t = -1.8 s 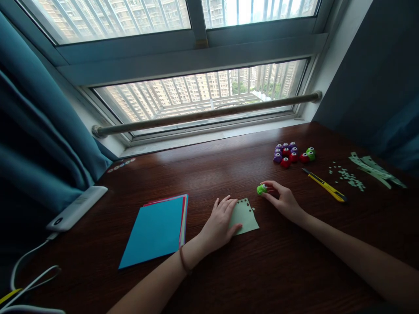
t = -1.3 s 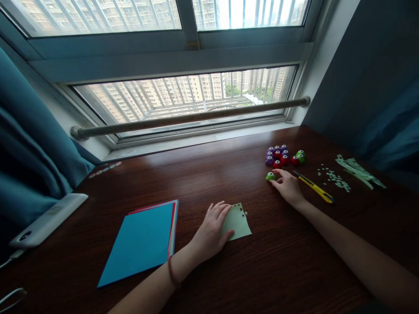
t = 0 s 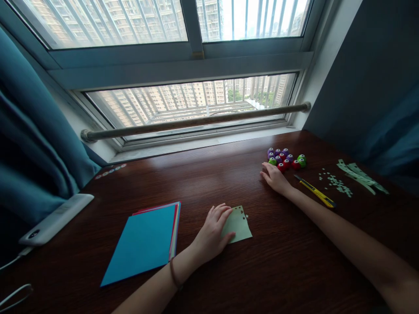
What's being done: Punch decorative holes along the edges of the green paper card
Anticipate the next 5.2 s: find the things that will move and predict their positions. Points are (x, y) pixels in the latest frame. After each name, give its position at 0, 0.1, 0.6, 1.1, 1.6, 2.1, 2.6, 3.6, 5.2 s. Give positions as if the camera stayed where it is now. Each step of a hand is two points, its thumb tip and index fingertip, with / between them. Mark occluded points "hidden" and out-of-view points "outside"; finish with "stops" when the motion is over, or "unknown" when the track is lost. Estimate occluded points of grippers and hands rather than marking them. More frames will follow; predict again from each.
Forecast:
light green paper card: (235, 225) (235, 225) (235, 225) (235, 225) (235, 225) (237, 225) (231, 217) (282, 194) (288, 201)
tiny green paper cutout: (247, 216) (247, 216) (246, 217) (305, 168) hidden hidden hidden hidden hidden
left hand: (233, 232)/(235, 212) (233, 233)/(234, 212) (234, 233)/(235, 212) (234, 233)/(235, 212) (233, 233)/(235, 213) (234, 234)/(236, 213) (235, 230)/(231, 217) (235, 231)/(236, 215) (253, 298)/(265, 263)
right hand: (261, 174)/(259, 166) (257, 184)/(254, 180) (247, 217)/(248, 216) (305, 169)/(306, 169) (300, 171)/(298, 169) (252, 223)/(241, 216) (253, 229)/(244, 227) (273, 196)/(277, 192) unknown

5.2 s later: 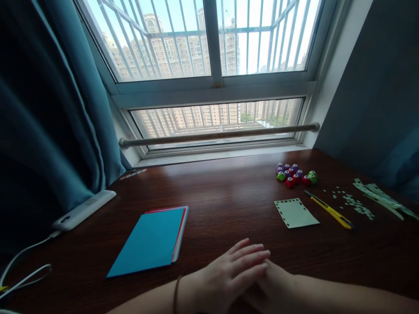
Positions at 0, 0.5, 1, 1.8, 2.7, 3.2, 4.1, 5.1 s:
left hand: (254, 309)/(268, 267) (253, 300)/(267, 281) (255, 301)/(267, 280) (252, 288)/(268, 271) (242, 284)/(266, 269) (254, 286)/(265, 270) (254, 299)/(265, 257) (248, 282)/(264, 257)

